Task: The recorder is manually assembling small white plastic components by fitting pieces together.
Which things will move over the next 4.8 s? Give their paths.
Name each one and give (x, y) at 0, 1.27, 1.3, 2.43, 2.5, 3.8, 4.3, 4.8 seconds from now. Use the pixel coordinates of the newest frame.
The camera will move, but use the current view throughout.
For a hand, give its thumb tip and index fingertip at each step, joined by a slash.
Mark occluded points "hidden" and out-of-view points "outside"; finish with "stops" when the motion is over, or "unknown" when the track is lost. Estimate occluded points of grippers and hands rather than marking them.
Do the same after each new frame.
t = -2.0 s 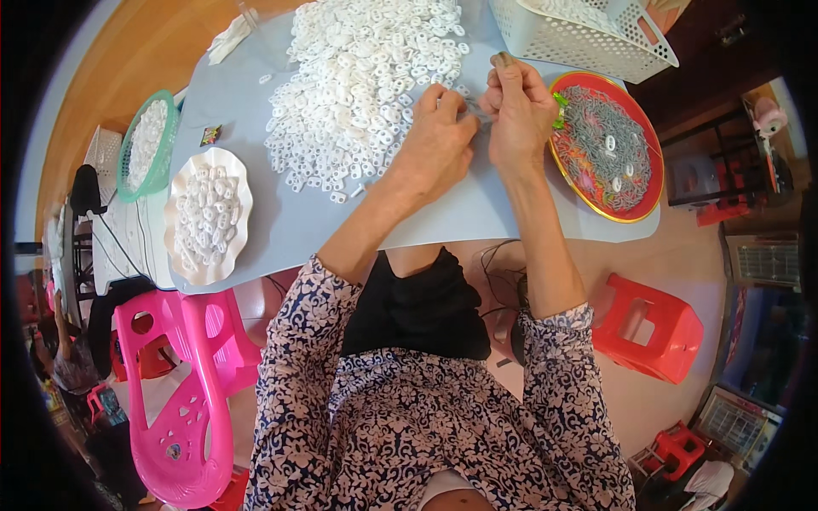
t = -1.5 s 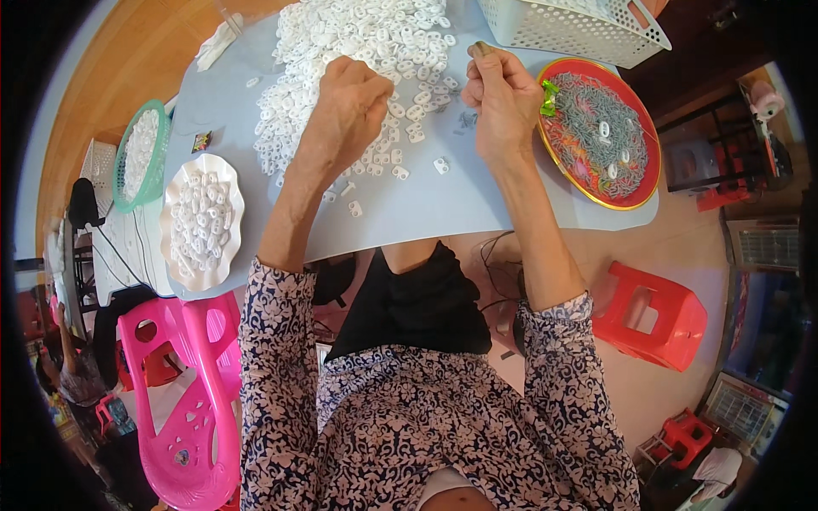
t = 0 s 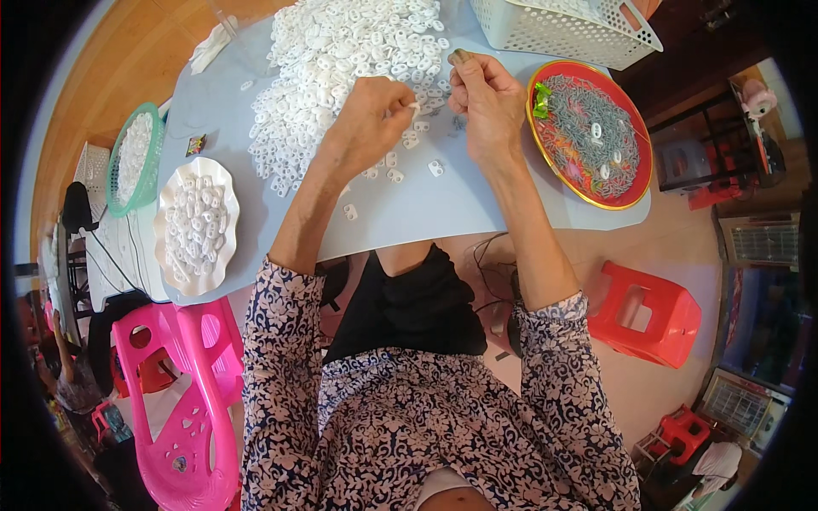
small white plastic buckle piece: (414, 109) hidden hidden (410, 84) stops
left hand: (406, 113)/(407, 110) (427, 121)/(427, 114) (427, 119)/(427, 112) (406, 88)/(420, 93) stops
right hand: (460, 56)/(454, 70) (451, 61)/(444, 69) (450, 61)/(443, 68) (423, 75)/(417, 86) stops

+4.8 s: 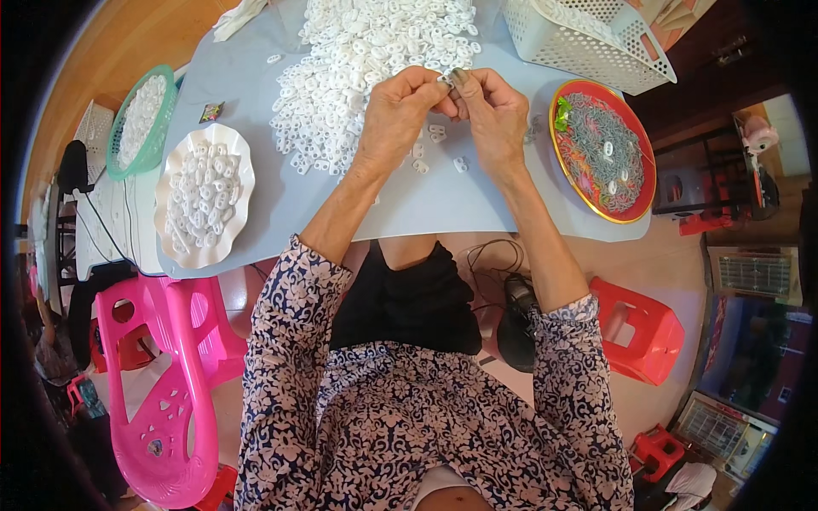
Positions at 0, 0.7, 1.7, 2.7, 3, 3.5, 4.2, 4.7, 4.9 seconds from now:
small white plastic buckle piece: (446, 78) (471, 72) (461, 79) (436, 73) (437, 73) (444, 69) (451, 73) stops
left hand: (445, 86)/(455, 91) (408, 70)/(415, 68) (448, 90)/(451, 86) (427, 65)/(434, 67) (427, 64)/(434, 67) (434, 67)/(439, 64) (439, 69)/(443, 83) stops
right hand: (457, 77)/(452, 86) (485, 67)/(476, 69) (478, 68)/(464, 69) (449, 83)/(446, 76) (449, 84)/(449, 73) (448, 88)/(449, 68) (458, 81)/(455, 66) (457, 82)/(453, 66) unknown

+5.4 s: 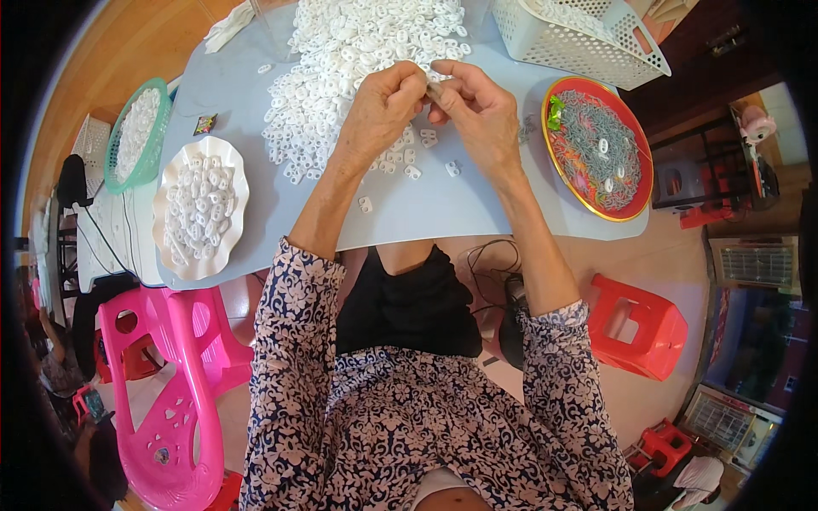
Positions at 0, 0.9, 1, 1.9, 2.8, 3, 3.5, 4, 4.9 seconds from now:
small white plastic buckle piece: (433, 78) (436, 91) (437, 91) (439, 94) (438, 79) (438, 80) (431, 87) (434, 89) hidden
right hand: (441, 89)/(437, 70) (435, 103)/(437, 83) (434, 103)/(438, 86) (437, 104)/(439, 89) (439, 93)/(437, 88) (439, 90)/(438, 90) (440, 89)/(434, 96) stops

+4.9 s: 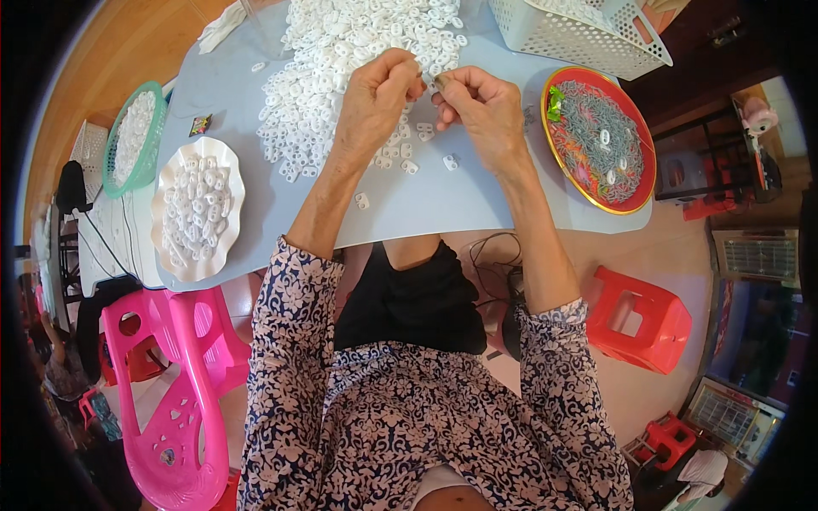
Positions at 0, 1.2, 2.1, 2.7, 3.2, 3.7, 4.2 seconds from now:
small white plastic buckle piece: hidden (432, 78) (432, 79) (437, 88) (438, 88) (440, 77) (378, 48)
left hand: (408, 65)/(419, 77) (418, 68)/(428, 77) (419, 70)/(428, 87) (422, 79)/(423, 97) (424, 81)/(425, 97) (422, 69)/(430, 84) (356, 82)/(384, 114)
right hand: (441, 82)/(433, 91) (446, 77)/(444, 67) (432, 93)/(434, 65) (435, 97)/(440, 83) (436, 99)/(439, 84) (440, 90)/(438, 70) (384, 60)/(375, 48)

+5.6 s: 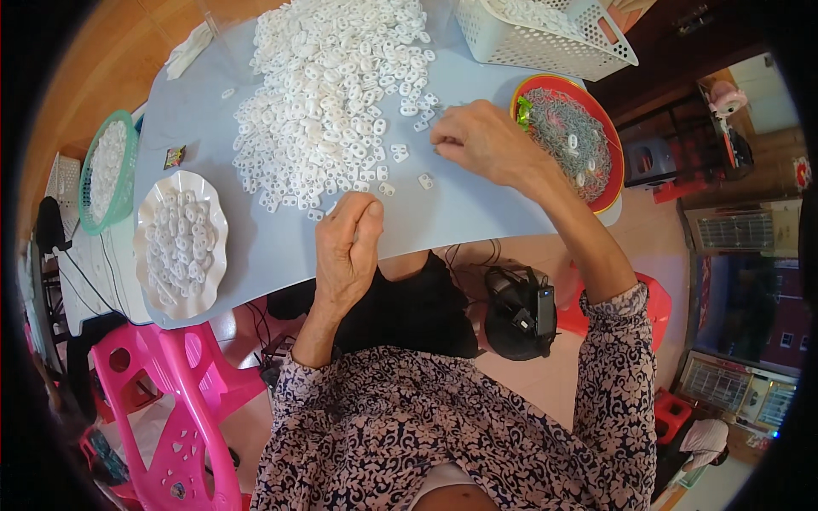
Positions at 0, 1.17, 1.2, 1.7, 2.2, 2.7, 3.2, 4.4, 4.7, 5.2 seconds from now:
left hand: (373, 205)/(377, 213) (391, 150)/(393, 138) (394, 151)/(396, 139) (400, 142)/(401, 134) (408, 124)/(409, 127) (406, 131)/(414, 141) (409, 128)/(420, 127) (411, 137)/(415, 136) (413, 132)/(420, 138) (417, 134)/(427, 142)
right hand: (443, 143)/(441, 137) (425, 137)/(425, 128) (425, 137)/(425, 127) (424, 138)/(422, 127) (427, 137)/(422, 127) (426, 144)/(426, 135) (431, 135)/(427, 124) (428, 138)/(421, 127) (437, 125)/(432, 113) (437, 126)/(433, 110)

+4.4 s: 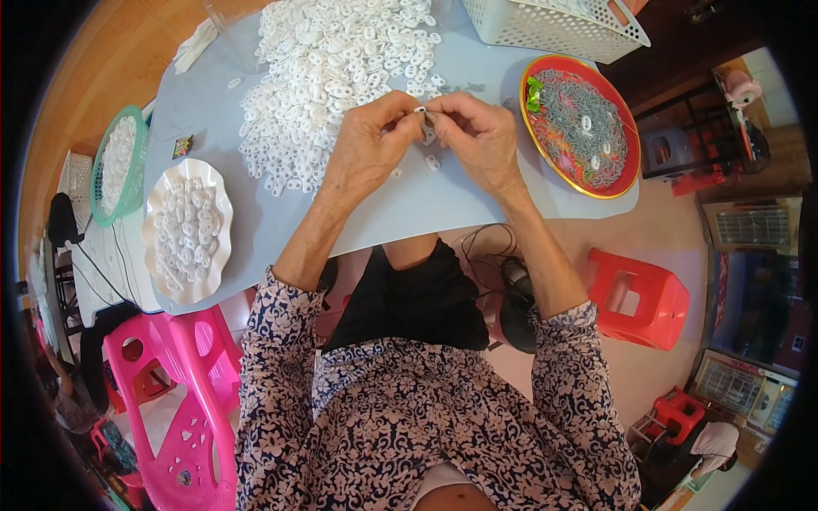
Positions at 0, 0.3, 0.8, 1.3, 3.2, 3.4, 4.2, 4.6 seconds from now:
left hand: (418, 118)/(422, 118) (419, 112)/(427, 119) (423, 115)/(434, 123) stops
right hand: (435, 119)/(428, 109) (444, 106)/(438, 94) (444, 107)/(439, 90) (446, 104)/(442, 90) (446, 106)/(444, 88) (445, 107)/(444, 89) (443, 109)/(441, 91) (449, 106)/(446, 87)

